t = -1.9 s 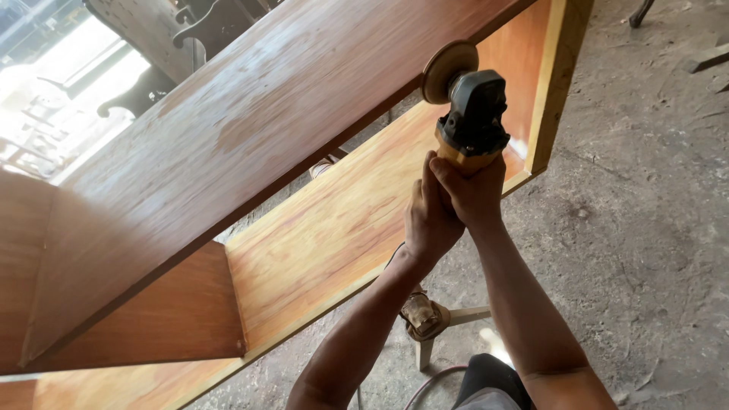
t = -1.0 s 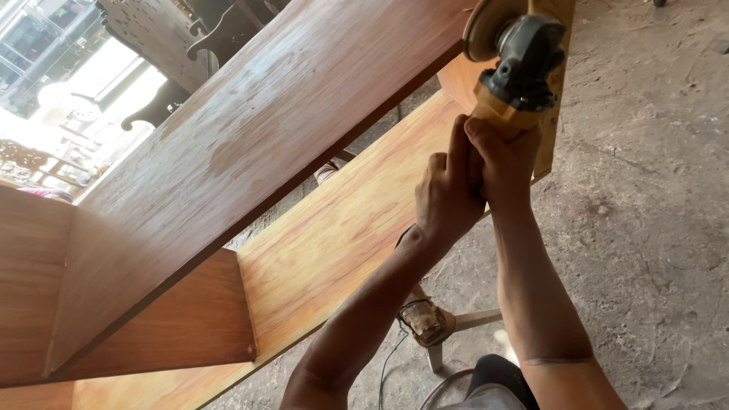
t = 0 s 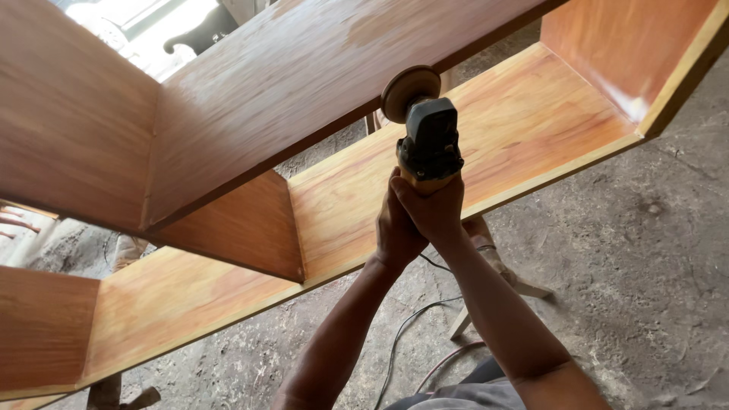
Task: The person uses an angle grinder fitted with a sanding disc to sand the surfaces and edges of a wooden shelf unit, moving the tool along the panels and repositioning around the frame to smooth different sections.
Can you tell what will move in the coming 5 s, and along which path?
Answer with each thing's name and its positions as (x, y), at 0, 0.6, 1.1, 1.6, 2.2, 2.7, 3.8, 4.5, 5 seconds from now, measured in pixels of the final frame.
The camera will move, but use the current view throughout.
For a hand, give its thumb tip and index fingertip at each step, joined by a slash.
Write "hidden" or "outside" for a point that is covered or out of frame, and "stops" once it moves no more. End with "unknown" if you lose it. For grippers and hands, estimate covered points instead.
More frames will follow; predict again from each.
yellow and black angle grinder with sanding disc: (428, 159) (330, 217) (296, 240) (278, 232) (368, 197) (435, 162) (672, 30) (645, 43) (440, 167)
left hand: (434, 203)/(396, 166) (364, 245)/(328, 223) (328, 264)/(319, 243) (312, 253)/(307, 231) (407, 230)/(375, 207) (461, 200)/(431, 168) (604, 122)/(599, 52) (583, 136)/(575, 67) (449, 213)/(409, 174)
right hand: (395, 181)/(415, 154) (305, 240)/(327, 203) (276, 270)/(291, 229) (266, 259)/(273, 225) (340, 225)/(360, 190) (405, 185)/(433, 149) (620, 61)/(638, 44) (599, 66)/(615, 53) (409, 186)/(426, 157)

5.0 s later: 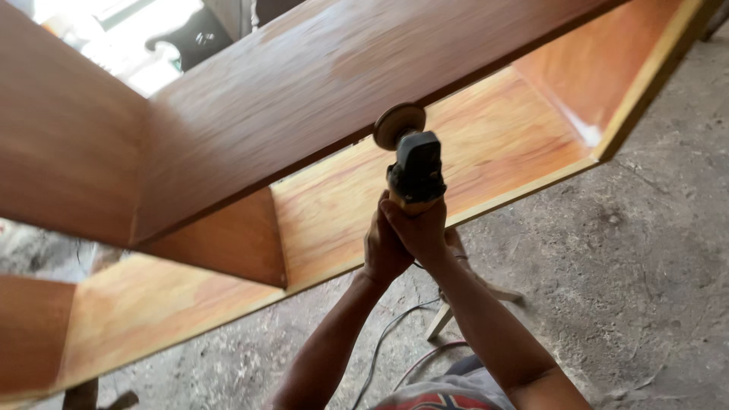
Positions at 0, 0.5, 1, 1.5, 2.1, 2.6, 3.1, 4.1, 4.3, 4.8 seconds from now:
yellow and black angle grinder with sanding disc: (415, 187) (283, 280) (210, 259) (203, 255) (290, 227) (479, 143) (648, 37) (565, 86) (460, 141) (341, 265)
left hand: (423, 228)/(387, 192) (321, 362)/(259, 306) (264, 351)/(223, 287) (256, 347)/(218, 285) (330, 333)/(285, 258) (512, 257)/(452, 181) (678, 163)/(596, 83) (591, 202)/(512, 119) (498, 250)/(429, 182) (358, 351)/(310, 290)
right hand: (385, 204)/(402, 177) (267, 322)/(282, 284) (199, 298)/(215, 262) (197, 293)/(211, 260) (279, 261)/(299, 232) (450, 178)/(473, 148) (604, 75)/(632, 49) (537, 123)/(548, 94) (433, 174)/(451, 143) (299, 303)/(327, 269)

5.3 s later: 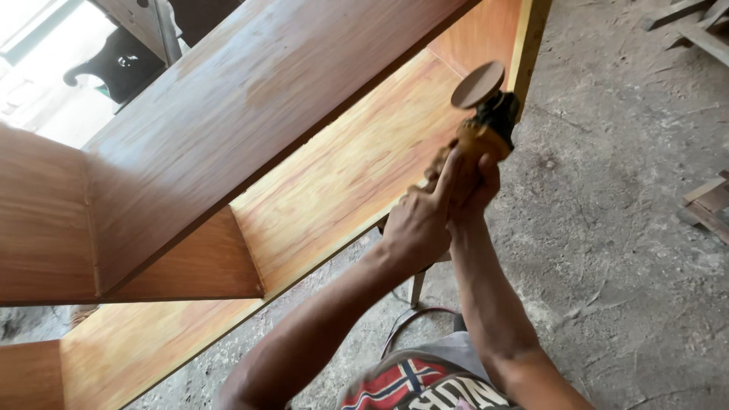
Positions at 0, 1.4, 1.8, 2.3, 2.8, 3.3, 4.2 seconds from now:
yellow and black angle grinder with sanding disc: (483, 134) (453, 96) (369, 160) (423, 185) (441, 96) (383, 142) (196, 298)
left hand: (441, 224)/(453, 153) (414, 181)/(427, 112) (349, 243)/(351, 186) (390, 252)/(405, 196) (404, 177)/(419, 109) (354, 221)/(360, 155) (196, 383)/(172, 322)
right hand: (489, 158)/(456, 140) (458, 121)/(424, 101) (381, 183)/(346, 166) (434, 196)/(402, 173) (453, 107)/(416, 89) (395, 160)/(362, 140) (221, 310)/(184, 306)

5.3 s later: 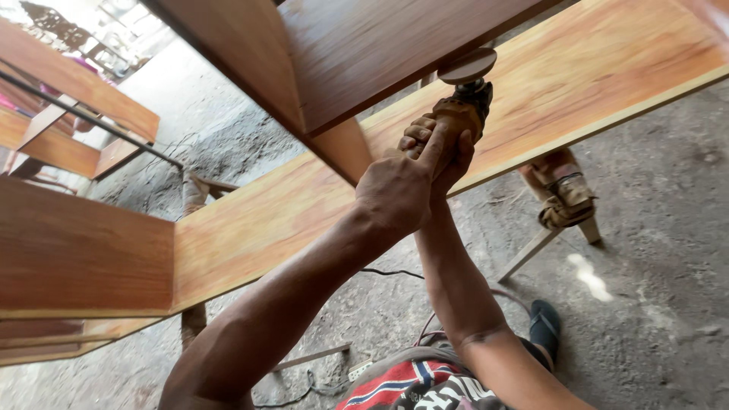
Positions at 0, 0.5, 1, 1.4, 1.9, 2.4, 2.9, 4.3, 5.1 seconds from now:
yellow and black angle grinder with sanding disc: (459, 114) (660, 33) (526, 128) (406, 144) (380, 145) (491, 97) (454, 57) (344, 88) outside
left hand: (420, 192)/(437, 118) (586, 128)/(635, 32) (551, 230)/(487, 157) (476, 227)/(406, 173) (449, 221)/(384, 174) (547, 203)/(474, 135) (532, 158)/(432, 104) (393, 114)/(347, 98) outside
right hand: (471, 134)/(435, 116) (659, 50)/(626, 22) (493, 165)/(501, 131) (390, 180)/(404, 145) (361, 177)/(376, 146) (467, 130)/(482, 112) (465, 100)/(456, 83) (342, 89)/(353, 95) outside

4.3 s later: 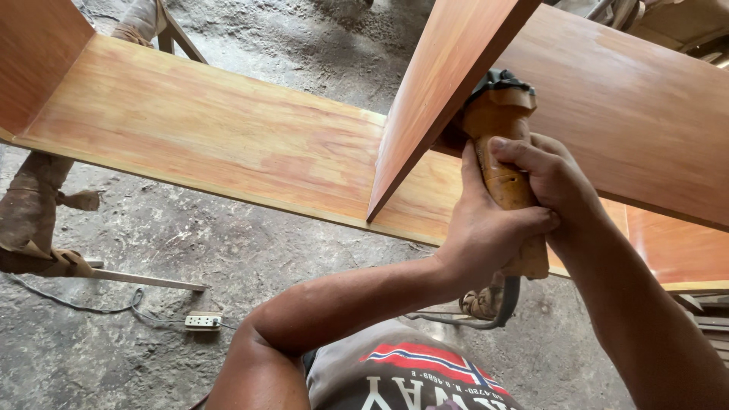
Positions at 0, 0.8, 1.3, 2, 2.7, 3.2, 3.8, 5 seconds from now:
yellow and black angle grinder with sanding disc: (500, 137) (545, 8) (536, 53) (536, 39) (531, 96) (511, 108) (493, 160) (536, 14)
left hand: (550, 215)/(482, 139) (585, 74)/(518, 21) (554, 16)/(542, 8) (557, 8)/(543, 19) (564, 77)/(530, 62) (563, 141)/(506, 97) (550, 240)/(474, 157) (569, 58)/(508, 7)
right hand: (501, 137)/(489, 141) (547, 5)/(531, 11) outside outside (502, 30)/(488, 42) (499, 87)/(484, 96) (494, 157)/(483, 166) outside/(512, 1)

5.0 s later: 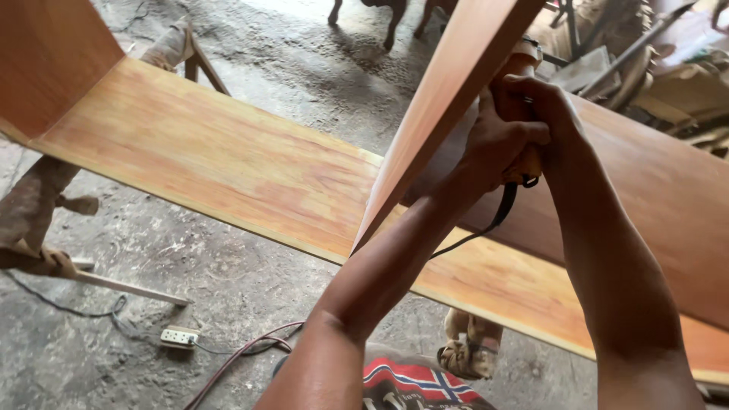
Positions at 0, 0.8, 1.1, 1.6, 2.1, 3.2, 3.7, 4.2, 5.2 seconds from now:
yellow and black angle grinder with sanding disc: (516, 89) (517, 109) (522, 125) (501, 157) (462, 193) (467, 212) (469, 190) (492, 166) (490, 146)
left hand: (543, 133)/(493, 78) (533, 83)/(523, 85) (540, 92)/(529, 98) (529, 170)/(480, 132) (504, 275)/(436, 198) (504, 309)/(437, 216) (509, 275)/(444, 193) (517, 240)/(463, 171) (528, 193)/(455, 139)
right hand: (512, 71)/(496, 74) (485, 21)/(471, 33) (486, 38)/(472, 50) (482, 114)/(469, 123) (467, 195)/(455, 197) (468, 216)/(460, 219) (475, 190)/(470, 197) (493, 169)/(481, 168) (478, 147)/(473, 148)

